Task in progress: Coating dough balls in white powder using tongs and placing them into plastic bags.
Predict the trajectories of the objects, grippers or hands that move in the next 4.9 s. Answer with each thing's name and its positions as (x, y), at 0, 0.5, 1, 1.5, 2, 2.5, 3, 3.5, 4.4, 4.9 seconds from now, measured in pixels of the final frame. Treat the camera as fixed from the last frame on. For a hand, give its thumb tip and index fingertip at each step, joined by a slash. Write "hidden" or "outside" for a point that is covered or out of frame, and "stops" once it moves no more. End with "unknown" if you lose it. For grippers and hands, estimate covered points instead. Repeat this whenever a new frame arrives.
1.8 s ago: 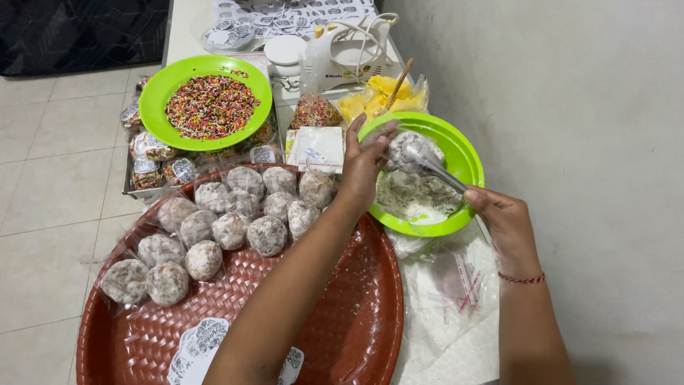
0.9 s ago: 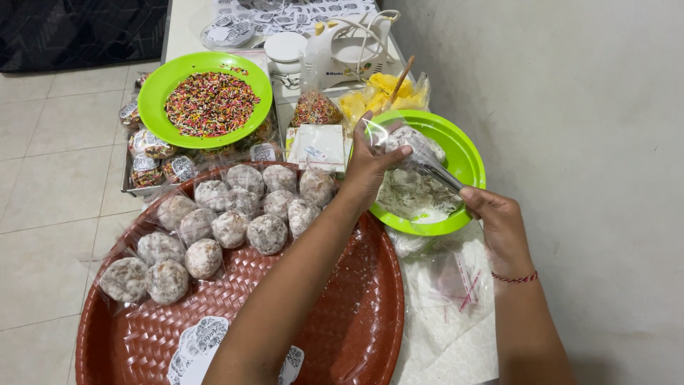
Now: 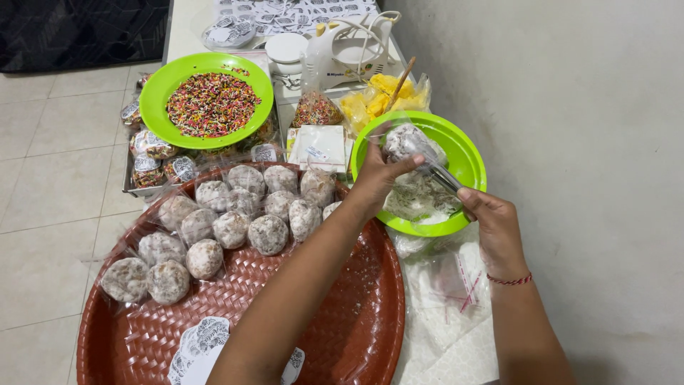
powdered dough ball: (405, 143) (406, 141) (416, 135) (402, 144) (380, 128) (379, 132) (387, 137) (375, 136) (212, 216) (120, 323)
clear plastic bag: (398, 141) (403, 143) (410, 140) (400, 146) (381, 133) (381, 138) (388, 143) (379, 140) (213, 219) (121, 328)
left hand: (421, 159)/(389, 123) (427, 165)/(401, 131) (390, 132)/(382, 144) (395, 134)/(389, 139) (376, 118)/(356, 125) (381, 123)/(351, 126) (392, 126)/(359, 128) (359, 129)/(362, 133) (206, 219)/(206, 196) (126, 329)/(127, 315)
right hand: (462, 192)/(457, 193) (460, 192)/(455, 192) (446, 192)/(467, 176) (443, 195)/(458, 180) (448, 198)/(466, 179) (462, 193)/(472, 186) (452, 201)/(461, 191) (453, 198)/(463, 188) (448, 196)/(457, 190) (445, 199)/(457, 189)

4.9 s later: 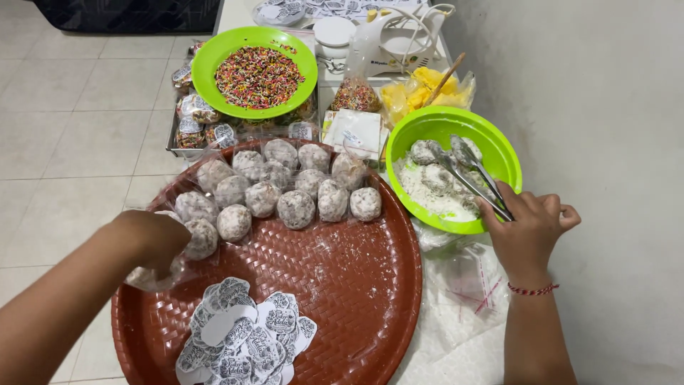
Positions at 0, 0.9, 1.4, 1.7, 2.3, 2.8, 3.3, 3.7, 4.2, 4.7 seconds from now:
metal tongs: (473, 179) (462, 193) (460, 199) (461, 198) (470, 203) stops
powdered dough ball: (153, 271) (161, 267) (167, 265) stops
left hand: (158, 277)/(159, 265) (254, 273)/(245, 234) (252, 323)/(249, 275) (245, 321)/(236, 268) (211, 292)/(206, 298) outside/(448, 345) (273, 312)/(240, 258) (268, 314)/(228, 273) (259, 313)/(222, 273) (262, 315)/(235, 276)
right hand: (480, 199)/(495, 191) (468, 214)/(482, 198) (462, 214)/(476, 194) (474, 207)/(480, 188) (505, 249)/(480, 263) (382, 299)/(338, 283) (453, 309)/(443, 299) (441, 306)/(444, 277) (448, 306)/(446, 285) (457, 306)/(453, 292)

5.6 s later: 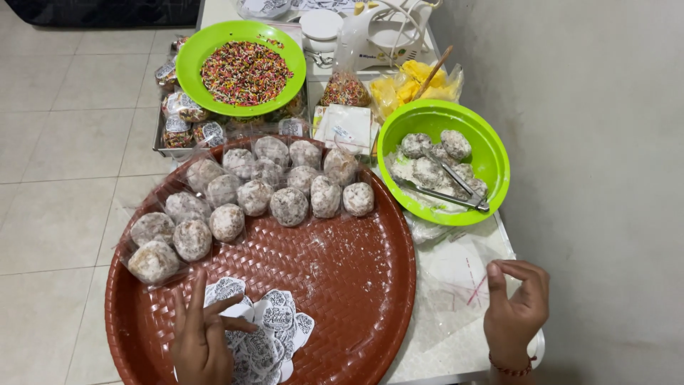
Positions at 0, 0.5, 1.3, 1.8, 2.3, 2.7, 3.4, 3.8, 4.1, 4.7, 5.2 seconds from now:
clear plastic bag: (462, 287) (436, 287) (349, 247) (345, 268) (345, 256) (339, 268) (338, 271) (335, 268) (336, 263) (332, 262) (348, 260)
left hand: (209, 310)/(198, 266) (307, 284)/(325, 257) (326, 262)/(339, 251) (341, 280)/(347, 269) (327, 269)/(326, 266) (335, 280)/(338, 271) (342, 288)/(342, 263) (349, 294)/(353, 272) (354, 305)/(361, 272) (354, 298)/(364, 278) (371, 304)/(376, 278)
right hand: (492, 267)/(496, 269) (441, 261)/(433, 273) (375, 258)/(374, 229) (365, 267)/(361, 245) (373, 270)/(370, 251) (353, 288)/(348, 260) (346, 304)/(335, 283) (342, 314)/(335, 296) (363, 336)/(347, 306) (347, 323)/(337, 291) (353, 302)/(336, 274)

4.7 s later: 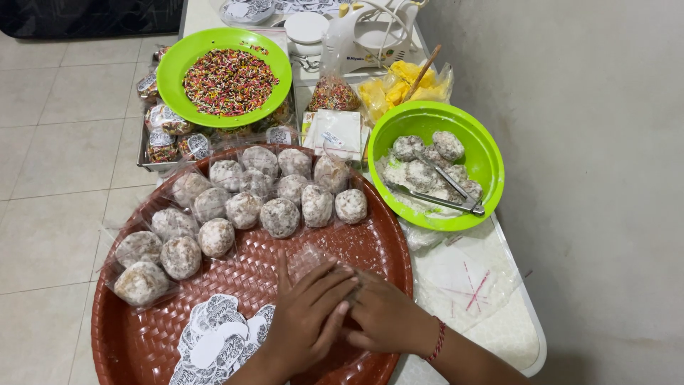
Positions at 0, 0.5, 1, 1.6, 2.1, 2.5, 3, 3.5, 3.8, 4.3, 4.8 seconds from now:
clear plastic bag: (323, 267) (340, 264) (341, 263) (345, 259) (346, 259) (346, 261) (340, 263) (339, 264) (348, 259) (346, 266) (336, 263)
left hand: (347, 303)/(356, 282) (364, 309)/(368, 281) (373, 316)/(365, 281) (367, 312)/(354, 292) (364, 311)/(356, 292) (351, 322)/(354, 289) (351, 307)/(351, 295) (354, 310)/(354, 302) (318, 280)/(303, 248) (332, 251)/(300, 221) (308, 244)/(326, 241)
right hand: (341, 328)/(331, 295) (348, 306)/(329, 278) (333, 297)/(326, 262) (341, 302)/(327, 274) (335, 307)/(324, 271) (337, 302)/(325, 276) (342, 297)/(335, 271) (340, 295)/(330, 262) (341, 285)/(330, 256) (334, 299)/(326, 261) (328, 310)/(317, 268)

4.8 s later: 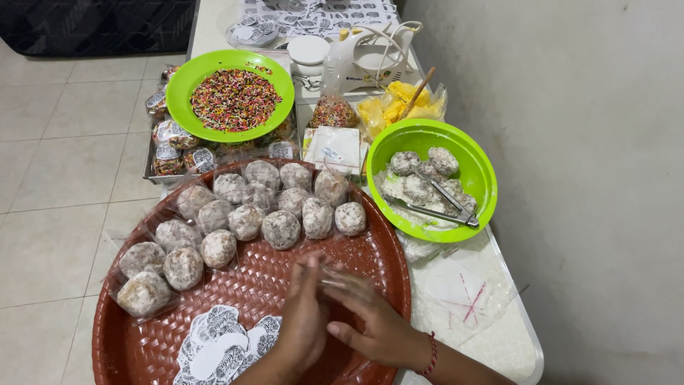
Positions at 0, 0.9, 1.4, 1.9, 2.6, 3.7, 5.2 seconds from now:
metal tongs: (441, 205) (427, 199) (423, 188) (475, 172) (471, 170) (458, 180) (439, 204)
clear plastic bag: (337, 280) (279, 260) (279, 261) (278, 260) (277, 260) (272, 261) (271, 263)
powdered dough ball: (442, 161) (442, 161) (442, 161) (442, 161) (446, 159) (441, 180) hidden
left hand: (310, 261)/(326, 258) (249, 242)/(268, 238) (249, 243)/(266, 240) (243, 244)/(266, 240) (243, 246)/(266, 239) (240, 245)/(262, 240) (238, 247)/(260, 241)
right hand: (329, 327)/(318, 284) (432, 224)/(432, 175) (437, 209)/(441, 188) (485, 193)/(497, 183) (481, 191)/(492, 178) (480, 191)/(473, 193) (468, 207)/(457, 204)

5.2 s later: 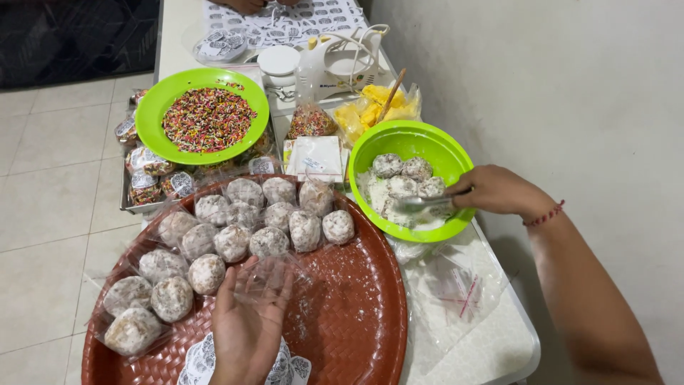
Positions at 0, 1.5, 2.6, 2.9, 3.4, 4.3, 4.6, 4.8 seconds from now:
metal tongs: (426, 202) (427, 208) (446, 210) (445, 209) (434, 203) (406, 174) stops
right hand: (455, 202)/(443, 200) (450, 205)/(467, 210) (474, 218)/(456, 194) (472, 222)/(450, 194) (456, 220)/(439, 186) (423, 178)/(424, 177) stops

